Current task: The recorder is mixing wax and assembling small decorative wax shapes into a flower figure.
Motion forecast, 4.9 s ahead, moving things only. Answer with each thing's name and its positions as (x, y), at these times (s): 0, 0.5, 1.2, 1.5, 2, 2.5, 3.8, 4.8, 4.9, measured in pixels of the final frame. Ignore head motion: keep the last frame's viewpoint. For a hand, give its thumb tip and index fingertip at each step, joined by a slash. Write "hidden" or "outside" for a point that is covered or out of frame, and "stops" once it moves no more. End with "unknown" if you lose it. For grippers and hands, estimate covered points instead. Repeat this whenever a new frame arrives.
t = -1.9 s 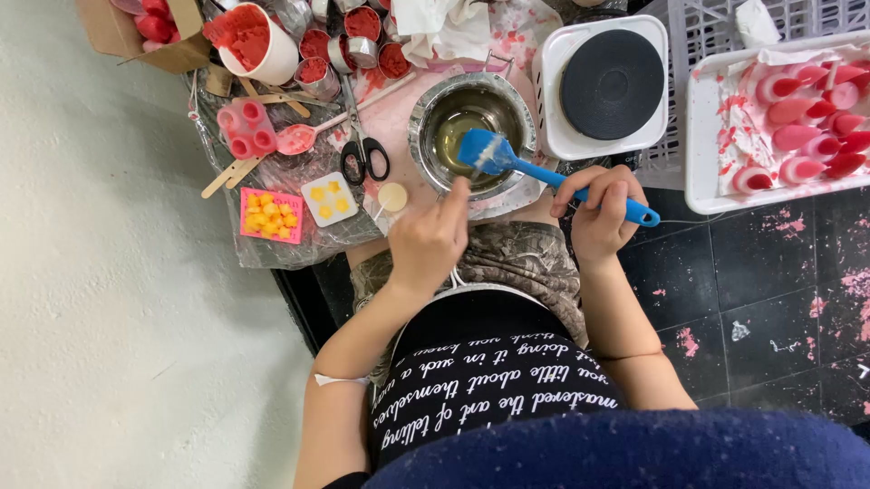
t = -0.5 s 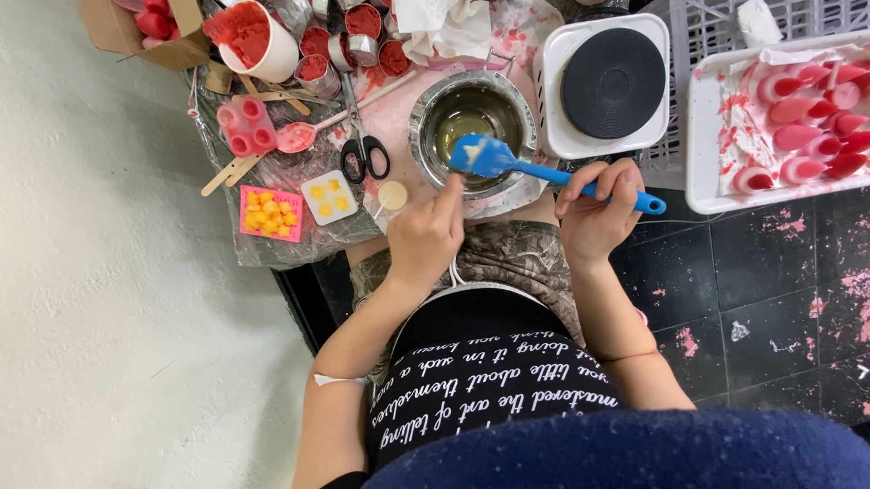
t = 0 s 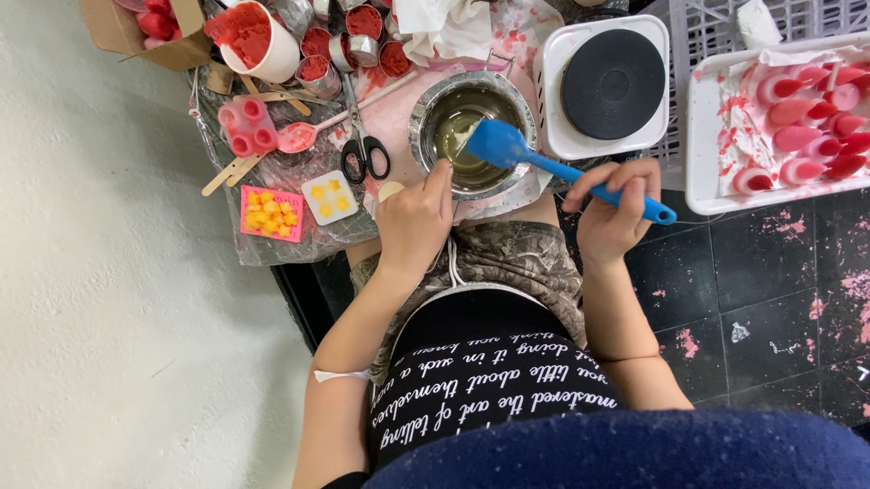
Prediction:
blue silicone spatula: (564, 173) (548, 169) (546, 183) (558, 182) (533, 193) (557, 173) (518, 152) (531, 152) (526, 129)
thin metal scraper tool: (455, 152) (488, 168) (486, 167) (454, 150) (455, 155) (463, 165) (310, 165) (333, 158) (337, 158)
left hand: (448, 176)/(447, 164) (475, 195)/(476, 174) (469, 198)/(473, 177) (442, 184)/(443, 163) (442, 191)/(454, 161) (437, 197)/(447, 168) (306, 187)/(312, 180) (327, 175)/(333, 173) (331, 175)/(337, 174)
right hand: (642, 178)/(617, 182) (596, 209)/(583, 194) (601, 218)/(598, 213) (620, 212)/(616, 205) (572, 228)/(562, 227) (592, 206)/(583, 205) (540, 142)/(532, 166) (558, 127)/(551, 164) (546, 116)/(532, 141)

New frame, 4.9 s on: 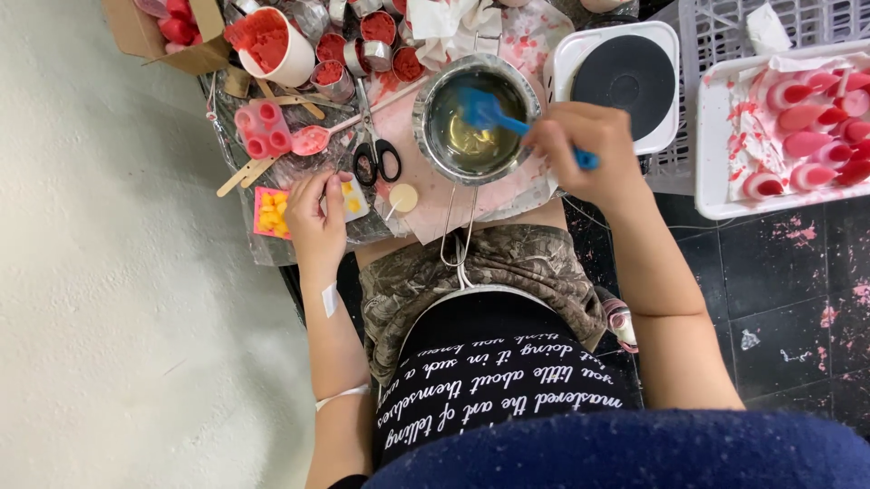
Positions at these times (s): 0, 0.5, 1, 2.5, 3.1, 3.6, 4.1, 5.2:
blue silicone spatula: (527, 130) (541, 135) (584, 121) (534, 144) (569, 135) (592, 148) (567, 143) (539, 123)
thin metal scraper tool: (341, 160) (379, 140) (428, 122) (383, 138) (458, 131) (448, 128) (431, 130) (342, 154)
left hand: (335, 177)/(341, 177) (364, 162)/(368, 166) (403, 141)/(407, 144) (363, 163)/(366, 165) (441, 148)/(440, 140) (434, 143)/(430, 140) (415, 145)/(415, 135) (340, 182)/(340, 173)
right hand: (547, 117)/(533, 142) (562, 124)/(558, 143) (641, 104)/(615, 111) (574, 157)/(559, 151) (662, 123)/(635, 124) (687, 158)/(659, 154) (615, 170)/(602, 153) (558, 96)/(552, 104)

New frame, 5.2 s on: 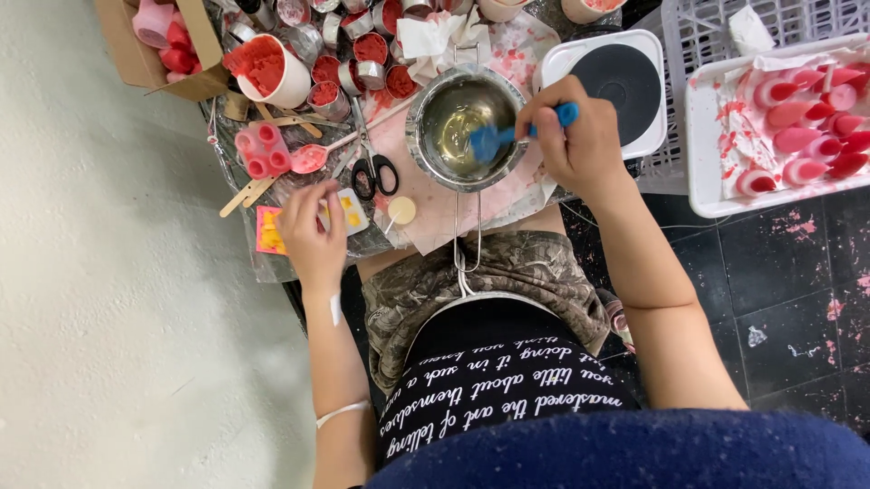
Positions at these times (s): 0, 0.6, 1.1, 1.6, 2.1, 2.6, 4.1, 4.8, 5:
blue silicone spatula: (523, 130) (514, 128) (516, 113) (510, 125) (531, 142) (527, 180) (518, 160) (542, 166) (575, 162)
steel melting pot with wire handle: (468, 128) (468, 128) (474, 129) (475, 126) (480, 131) (483, 129) (481, 137) stops
left hand: (336, 195)/(336, 187) (457, 262)/(441, 248) (482, 234)/(465, 205) (474, 218)/(463, 203) (473, 219)/(457, 201) (471, 216)/(456, 200) (470, 225)/(457, 209) stops
right hand: (539, 104)/(535, 111) (521, 106)/(524, 109) (519, 109)/(528, 104) (518, 119)/(519, 118) (523, 159)/(544, 137) (536, 196)/(541, 192) (502, 183)/(529, 177) (546, 153)/(545, 166) (599, 140)/(589, 165)

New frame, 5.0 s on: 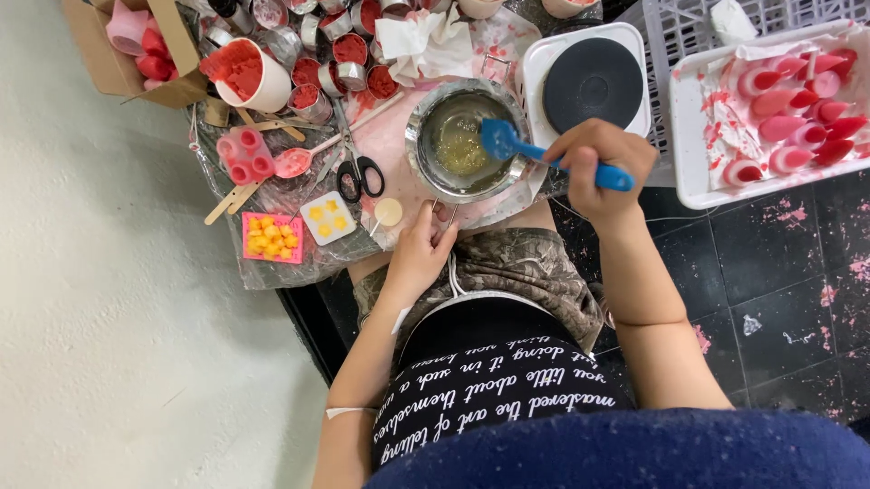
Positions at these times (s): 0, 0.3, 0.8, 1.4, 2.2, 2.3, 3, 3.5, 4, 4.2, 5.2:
blue silicone spatula: (555, 159) (524, 168) (523, 160) (508, 165) (508, 161) (509, 140) (517, 149) (496, 161) (502, 141) (508, 139) (501, 156)
right hand: (577, 136)/(569, 161) (519, 156)/(525, 170) (516, 151)/(526, 163) (496, 165)/(512, 168) (507, 139)/(514, 161) (512, 122)/(516, 141) (516, 133)/(523, 150) (490, 155)/(502, 161) (495, 138)/(513, 146) (497, 138)/(513, 150) (488, 146)/(509, 156)

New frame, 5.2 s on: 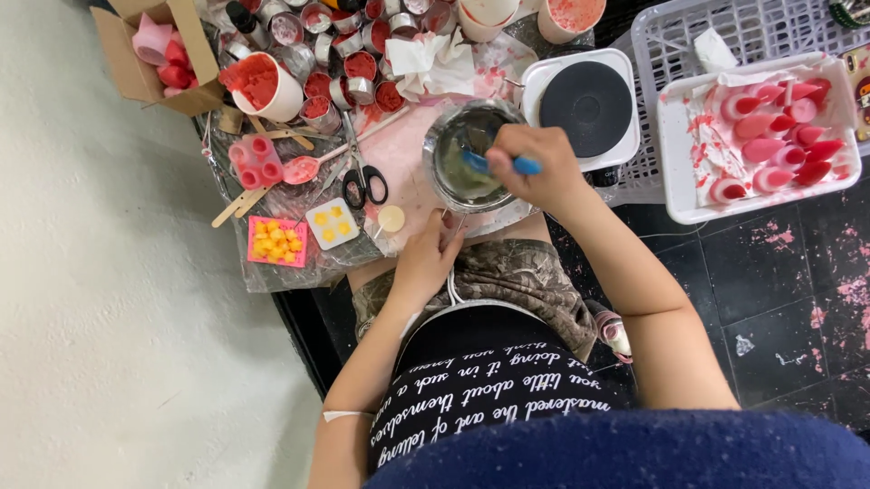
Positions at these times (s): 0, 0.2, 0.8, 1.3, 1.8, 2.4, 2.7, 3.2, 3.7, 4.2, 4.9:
blue silicone spatula: (499, 163) (505, 163) (516, 154) (513, 167) (496, 163) (513, 164) (506, 165) (500, 154) (503, 159) (530, 183) (515, 170)
right hand: (487, 153)/(507, 164) (490, 149)/(511, 158) (516, 138)/(524, 158) (507, 149)/(513, 169) (489, 154)/(499, 162) (506, 144)/(517, 165) (499, 149)/(505, 163) (497, 143)/(503, 155) (499, 155)/(505, 160) (515, 200)/(538, 196) (546, 156)/(522, 170)

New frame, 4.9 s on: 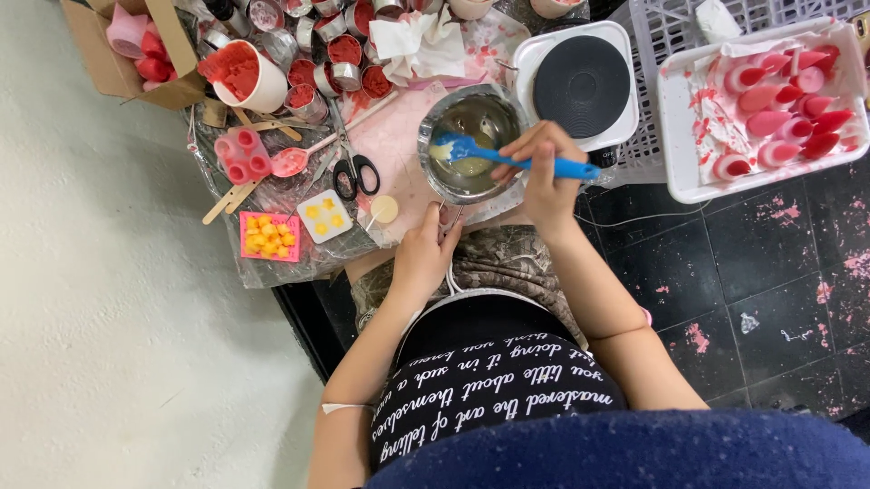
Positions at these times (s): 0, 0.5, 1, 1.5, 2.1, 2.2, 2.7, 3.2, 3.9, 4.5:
blue silicone spatula: (514, 159) (521, 150) (529, 156) (541, 147) (556, 147) (531, 151) (519, 164) (515, 161) (550, 153) (558, 153)
right hand: (547, 144)/(521, 158) (540, 182)/(524, 170) (563, 139)/(544, 176) (556, 129)/(546, 148) (610, 164)/(562, 148) (567, 149)/(538, 152) (531, 155)/(522, 164) (521, 151)/(515, 157) (568, 148)/(570, 145) (558, 138)/(582, 132)

